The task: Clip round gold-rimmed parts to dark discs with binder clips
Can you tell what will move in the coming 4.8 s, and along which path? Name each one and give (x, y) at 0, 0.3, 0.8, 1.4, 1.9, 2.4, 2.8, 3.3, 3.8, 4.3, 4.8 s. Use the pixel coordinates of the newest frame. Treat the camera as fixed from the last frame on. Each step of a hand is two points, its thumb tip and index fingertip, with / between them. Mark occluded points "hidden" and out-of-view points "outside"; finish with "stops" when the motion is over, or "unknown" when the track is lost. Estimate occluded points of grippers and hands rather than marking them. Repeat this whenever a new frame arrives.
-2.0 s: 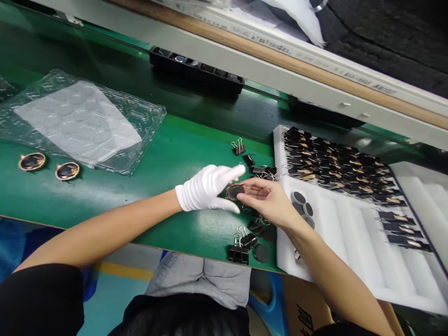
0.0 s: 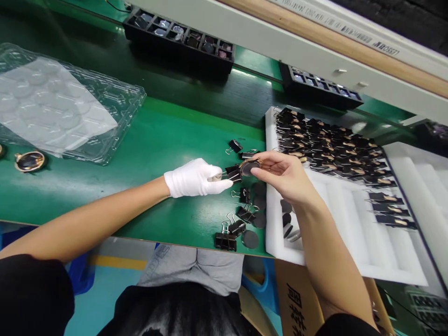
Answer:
gold-rimmed round part with dark disc: (250, 167) (249, 172) (275, 155) (253, 168) (245, 190) (234, 192) (244, 178) (240, 184) (242, 174) (252, 186) (440, 237)
black binder clip: (233, 173) (234, 175) (264, 163) (258, 183) (254, 185) (250, 187) (247, 188) (254, 185) (263, 188) (273, 192) outside
black binder clip: (234, 146) (234, 146) (234, 146) (231, 154) (232, 180) (221, 187) (223, 176) (227, 187) (224, 179) (237, 186) (415, 230)
left hand: (229, 182)/(208, 183) (230, 184)/(208, 185) (231, 157)/(223, 172) (229, 145)/(217, 164) (230, 181)/(206, 182) (217, 196)/(196, 191) (216, 187)/(194, 186) (218, 196)/(197, 193) (228, 169)/(210, 191) (219, 182)/(217, 186) (225, 176)/(219, 177)
right hand: (250, 170)/(251, 161) (247, 175)/(248, 167) (269, 159)/(267, 154) (249, 172)/(242, 165) (240, 194)/(232, 193) (232, 195)/(224, 194) (241, 181)/(237, 176) (236, 188)/(229, 185) (237, 187)/(226, 174) (252, 193)/(246, 183) (429, 241)/(438, 234)

